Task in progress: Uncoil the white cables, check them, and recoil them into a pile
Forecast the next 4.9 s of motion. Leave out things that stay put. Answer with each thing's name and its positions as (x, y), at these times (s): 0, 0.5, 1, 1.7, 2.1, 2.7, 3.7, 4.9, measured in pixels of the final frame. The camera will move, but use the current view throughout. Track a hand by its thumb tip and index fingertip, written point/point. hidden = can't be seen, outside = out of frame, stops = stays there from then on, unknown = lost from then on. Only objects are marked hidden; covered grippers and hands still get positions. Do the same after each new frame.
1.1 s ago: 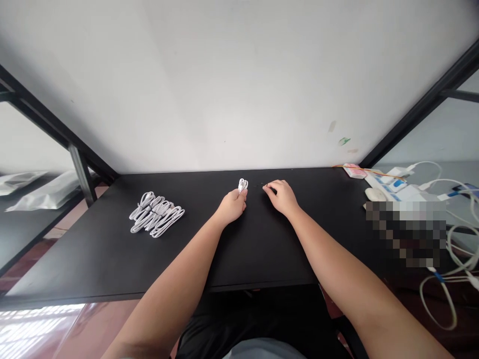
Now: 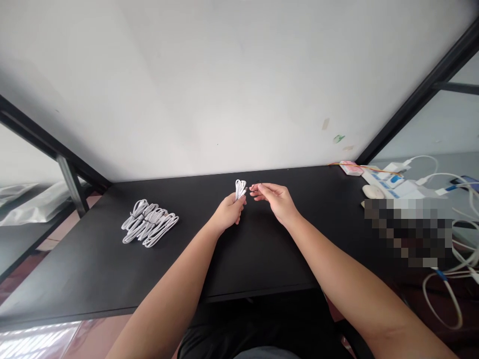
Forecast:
white USB cable: (239, 191) (240, 192) (245, 192) (244, 194) (249, 203) (248, 203) (250, 203) (251, 200)
black twist tie: (249, 189) (244, 196) (247, 200) (243, 199) (247, 206) (246, 206) (248, 207) (256, 210)
left hand: (247, 195)/(245, 203) (243, 196)/(241, 204) (245, 191)/(242, 207) (243, 187)/(239, 207) (250, 196)/(240, 215) (242, 189)/(245, 214) (250, 195)/(244, 214) (257, 207)/(255, 203)
right hand: (258, 186)/(252, 188) (247, 196)/(244, 201) (246, 205)/(243, 208) (245, 203)/(239, 198) (246, 213)/(237, 191) (245, 211)/(240, 206) (247, 219)/(245, 210) (249, 207)/(250, 207)

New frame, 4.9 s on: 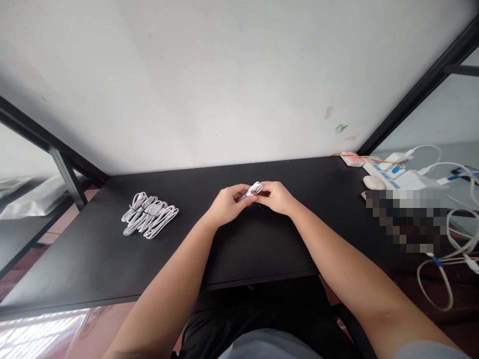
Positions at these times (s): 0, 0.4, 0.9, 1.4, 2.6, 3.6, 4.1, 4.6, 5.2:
white USB cable: (251, 191) (249, 196) (241, 195) (238, 195) stops
black twist tie: (256, 201) (256, 205) (250, 202) (244, 199) (247, 195) (244, 192) (242, 190) (244, 192) (245, 193)
left hand: (258, 198)/(255, 195) (256, 198)/(251, 198) (250, 187)/(245, 195) (247, 185)/(242, 193) (249, 185)/(245, 192) (248, 184)/(245, 193) (243, 181)/(244, 193) (244, 181)/(241, 190) (245, 182)/(241, 190)
right hand: (249, 198)/(250, 198) (249, 203)/(252, 205) (249, 197)/(248, 199) (247, 206)/(243, 203) (247, 194)/(249, 197) (247, 192)/(245, 192) (245, 195)/(239, 188) (248, 192)/(246, 197) (244, 192)/(251, 192)

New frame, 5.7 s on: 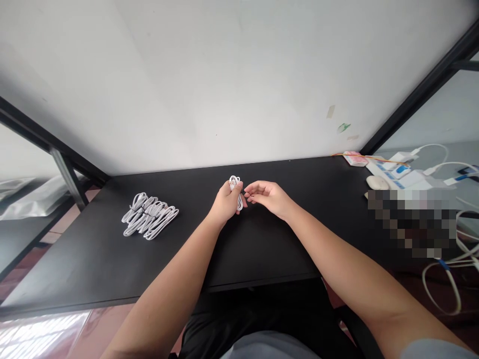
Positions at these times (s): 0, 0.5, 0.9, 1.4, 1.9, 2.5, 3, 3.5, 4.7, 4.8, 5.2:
left hand: (244, 182)/(241, 189) (247, 183)/(243, 190) (251, 185)/(246, 191) (245, 181)/(241, 188) (244, 180)/(241, 188) (246, 182)/(241, 189) (243, 180)/(242, 188) (245, 187)/(246, 184) (249, 192)/(249, 193) (250, 192)/(250, 192) (251, 188)/(249, 188)
right hand: (248, 197)/(246, 193) (249, 191)/(250, 196) (252, 187)/(257, 185) (252, 186)/(255, 184) (249, 192)/(248, 192) (252, 190)/(252, 189) (254, 186)/(252, 187) (254, 186)/(257, 185) (257, 192)/(257, 194) (256, 191)/(260, 191) (253, 190)/(257, 184)

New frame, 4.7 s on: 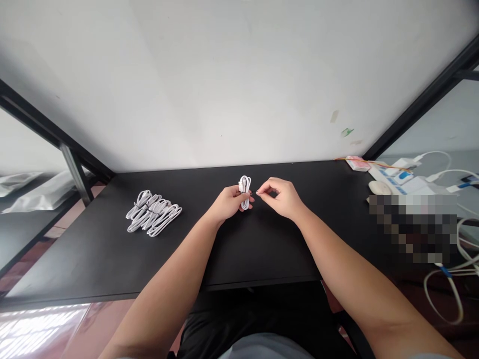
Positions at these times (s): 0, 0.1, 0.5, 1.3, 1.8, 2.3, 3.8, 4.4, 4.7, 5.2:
white USB cable: (245, 192) (245, 192) (245, 189) (295, 180) (328, 185) hidden (324, 188) stops
white USB cable: (165, 220) (165, 220) (165, 220) (165, 220) (165, 220) (165, 220) (165, 220) (169, 220) (171, 219) (185, 212)
left hand: (252, 193)/(252, 194) (253, 193)/(252, 193) (254, 189)/(252, 189) (253, 193)/(248, 192) (253, 194)/(248, 196) (251, 193)/(248, 197) (164, 228)/(154, 219) (165, 231)/(159, 230) (170, 228)/(162, 220) (186, 217)/(184, 218)
right hand: (259, 193)/(260, 195) (259, 192)/(262, 192) (255, 191)/(259, 185) (302, 186)/(302, 186) (327, 192)/(334, 193) (281, 173)/(281, 172) (253, 197)/(252, 184) stops

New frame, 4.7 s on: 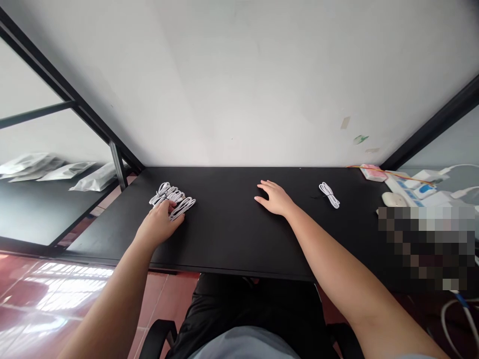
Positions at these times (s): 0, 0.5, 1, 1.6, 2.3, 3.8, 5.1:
white USB cable: (183, 208) (195, 203) (248, 183) (252, 189) (255, 191) (251, 181) (258, 189)
left hand: (181, 215)/(176, 208) (195, 208)/(193, 209) (249, 190)/(249, 193) (255, 191)/(255, 199) (252, 195)/(252, 197) (251, 179)/(251, 189) (259, 188)/(254, 191)
right hand: (256, 197)/(256, 186) (256, 197)/(256, 186) (254, 189)/(251, 183) (254, 189)/(252, 190) (255, 193)/(254, 195) (257, 185)/(257, 186) (258, 187)/(268, 184)

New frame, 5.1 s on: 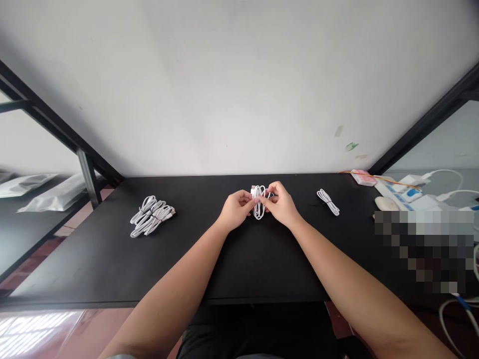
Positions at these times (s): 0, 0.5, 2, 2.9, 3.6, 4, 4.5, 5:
white USB cable: (259, 200) (256, 203) (255, 194) (250, 212) (254, 212) (255, 212) (255, 211) (256, 205)
left hand: (261, 200)/(254, 203) (261, 200)/(257, 201) (212, 180)/(218, 186) (198, 171)/(210, 180) (255, 193)/(260, 195) (255, 195)/(260, 196) (252, 193)/(258, 193) (240, 183)/(249, 191)
right hand: (259, 198)/(268, 195) (256, 201)/(254, 200) (275, 185)/(278, 188) (287, 175)/(283, 179) (262, 195)/(261, 200) (262, 196)/(261, 202) (263, 195)/(260, 200) (267, 189)/(265, 191)

